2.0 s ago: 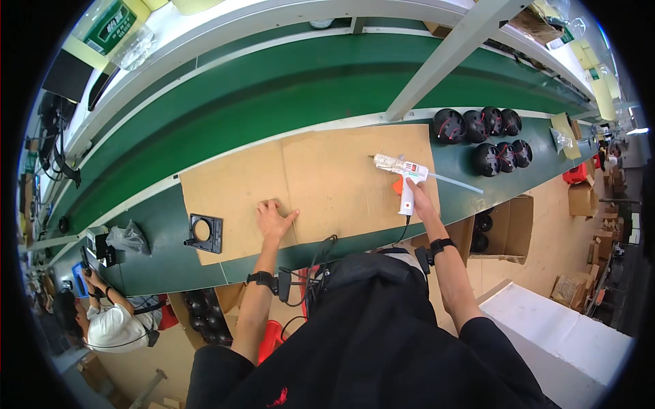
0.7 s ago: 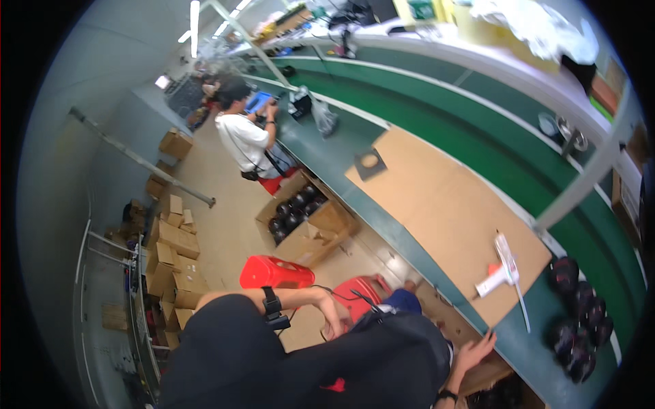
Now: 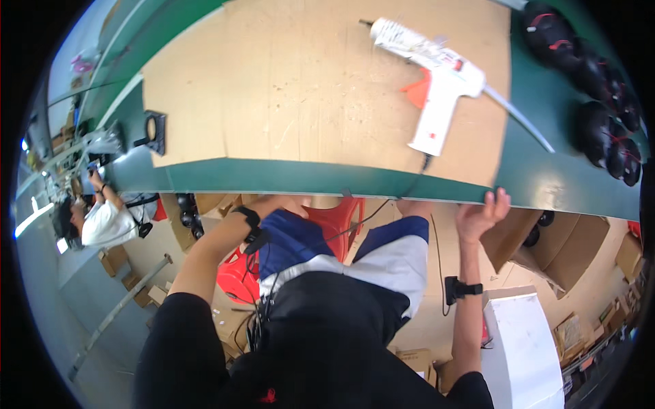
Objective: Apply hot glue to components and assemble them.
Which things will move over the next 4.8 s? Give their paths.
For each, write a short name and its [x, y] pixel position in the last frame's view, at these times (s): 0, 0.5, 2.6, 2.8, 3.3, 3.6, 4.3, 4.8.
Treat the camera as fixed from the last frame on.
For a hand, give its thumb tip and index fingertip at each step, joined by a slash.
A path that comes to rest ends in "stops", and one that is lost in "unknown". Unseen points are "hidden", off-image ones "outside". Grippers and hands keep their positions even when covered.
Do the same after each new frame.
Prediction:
red plastic stool: [330, 220] hidden [354, 171] [354, 171] [354, 171] hidden hidden hidden
left hand: [291, 197]/[294, 187] [312, 167]/[317, 159] [188, 97]/[200, 86] [201, 89]/[214, 79] [194, 93]/[203, 80] [171, 88]/[182, 73] [261, 31]/[270, 25] [239, 45]/[248, 40]
right hand: [472, 193]/[489, 188] [500, 193]/[527, 211] [412, 166]/[407, 159] [420, 157]/[417, 151] [480, 200]/[480, 182] [486, 320]/[502, 309] [381, 134]/[361, 113] [362, 57]/[300, 59]

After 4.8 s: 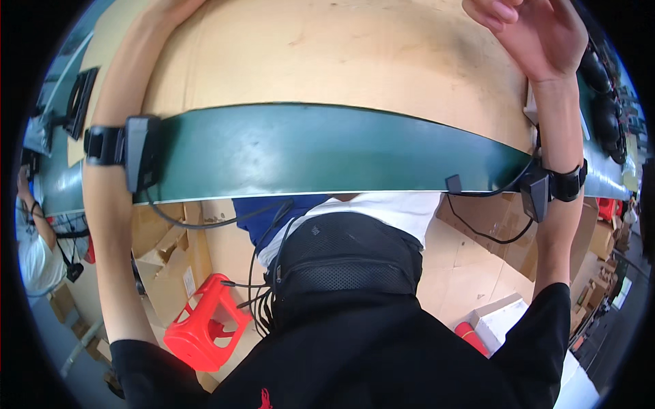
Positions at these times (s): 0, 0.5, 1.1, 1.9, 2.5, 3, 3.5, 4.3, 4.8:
white hot glue gun with orange trigger: [531, 102] [531, 102] [531, 102] [531, 102] [534, 47] [522, 40] [531, 45] hidden outside

